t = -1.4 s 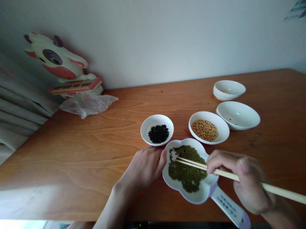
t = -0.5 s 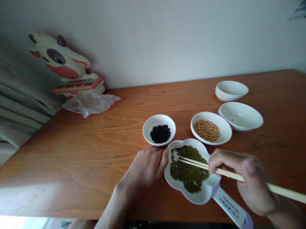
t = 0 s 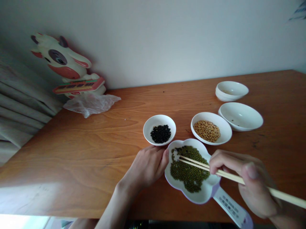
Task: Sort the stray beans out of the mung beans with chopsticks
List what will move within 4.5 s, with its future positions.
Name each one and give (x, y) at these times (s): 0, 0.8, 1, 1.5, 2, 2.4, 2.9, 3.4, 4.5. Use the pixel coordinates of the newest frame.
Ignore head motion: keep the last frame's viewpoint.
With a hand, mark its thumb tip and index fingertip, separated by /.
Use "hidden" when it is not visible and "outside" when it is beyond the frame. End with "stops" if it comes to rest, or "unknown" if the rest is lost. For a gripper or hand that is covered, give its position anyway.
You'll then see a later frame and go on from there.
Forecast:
pair of wooden chopsticks: (238, 179) (239, 179) (239, 179) (239, 179) (239, 179) (239, 180) (238, 172) hidden (238, 175)
right hand: (249, 167)/(217, 182) (246, 167)/(214, 179) (243, 166)/(213, 179) (244, 166)/(213, 178) (241, 166)/(210, 178) (241, 165)/(209, 178) (295, 170)/(227, 178) unknown

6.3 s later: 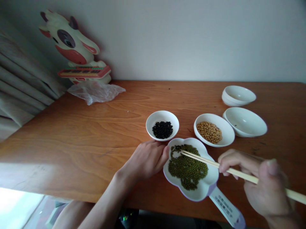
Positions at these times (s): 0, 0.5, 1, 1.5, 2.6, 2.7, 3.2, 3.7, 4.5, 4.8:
pair of wooden chopsticks: (240, 174) (245, 171) (247, 180) (240, 177) (244, 172) (244, 172) (243, 171) (246, 188) (244, 189) (243, 190)
flower-shaped scoop dish of mung beans: (190, 169) (193, 172) (195, 175) stops
left hand: (168, 148)/(165, 157) (170, 153)/(162, 160) stops
right hand: (268, 162)/(224, 177) (238, 158)/(232, 167) (243, 168)/(234, 181) (235, 167)/(223, 177) (234, 159)/(218, 167) (232, 159)/(217, 169) (242, 159)/(222, 166) (256, 178)/(230, 189) (244, 180)/(221, 175) (239, 181)/(223, 189)

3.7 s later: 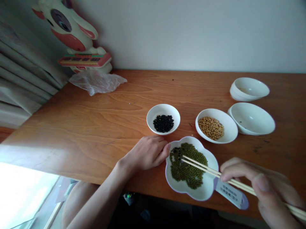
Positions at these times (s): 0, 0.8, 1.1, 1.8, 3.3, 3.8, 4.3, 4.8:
pair of wooden chopsticks: (240, 185) (237, 188) (237, 187) hidden (233, 192) (235, 176) (239, 154) (235, 185)
right hand: (252, 178)/(224, 184) (239, 182)/(216, 172) (234, 180)/(217, 184) unknown

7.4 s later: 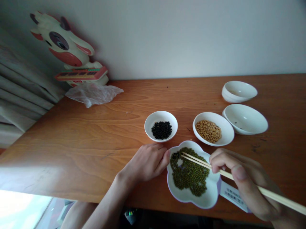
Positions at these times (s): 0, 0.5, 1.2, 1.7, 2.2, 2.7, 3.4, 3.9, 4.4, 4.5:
pair of wooden chopsticks: (240, 180) (239, 158) (239, 181) (234, 185) (233, 188) (233, 185) (234, 172) (241, 196) (241, 195) (242, 192)
right hand: (232, 171)/(218, 179) (278, 150)/(228, 162) (267, 192)/(228, 186) (236, 179)/(215, 184) (237, 185)/(218, 188) (245, 185)/(221, 187) (285, 174)/(228, 175) (254, 208)/(222, 197) (237, 193)/(218, 193) (244, 190)/(222, 191)

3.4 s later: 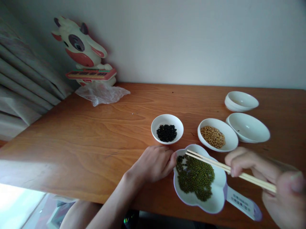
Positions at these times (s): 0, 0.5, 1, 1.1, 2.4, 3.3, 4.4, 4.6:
pair of wooden chopsticks: (243, 176) (250, 200) (249, 199) (250, 196) (246, 196) (243, 191) stops
right hand: (293, 178)/(236, 179) (264, 209)/(230, 201) (246, 196)/(226, 198) (254, 193)/(229, 196) (240, 191)/(223, 195) (245, 185)/(228, 194) (232, 176)/(223, 191) (244, 177)/(227, 192)

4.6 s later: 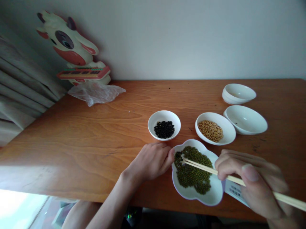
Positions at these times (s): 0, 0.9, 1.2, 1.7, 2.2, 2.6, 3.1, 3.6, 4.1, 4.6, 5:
pair of wooden chopsticks: (242, 182) (243, 188) (244, 188) (243, 188) (243, 183) (242, 174) (244, 185) stops
right hand: (242, 169)/(225, 184) (230, 180)/(220, 187) (235, 179)/(220, 187) (225, 178)/(218, 185) (239, 169)/(224, 182) (230, 171)/(229, 179) (239, 180)/(221, 185) (228, 170)/(220, 183) (234, 174)/(221, 183) (229, 172)/(222, 185) (243, 174)/(224, 184)

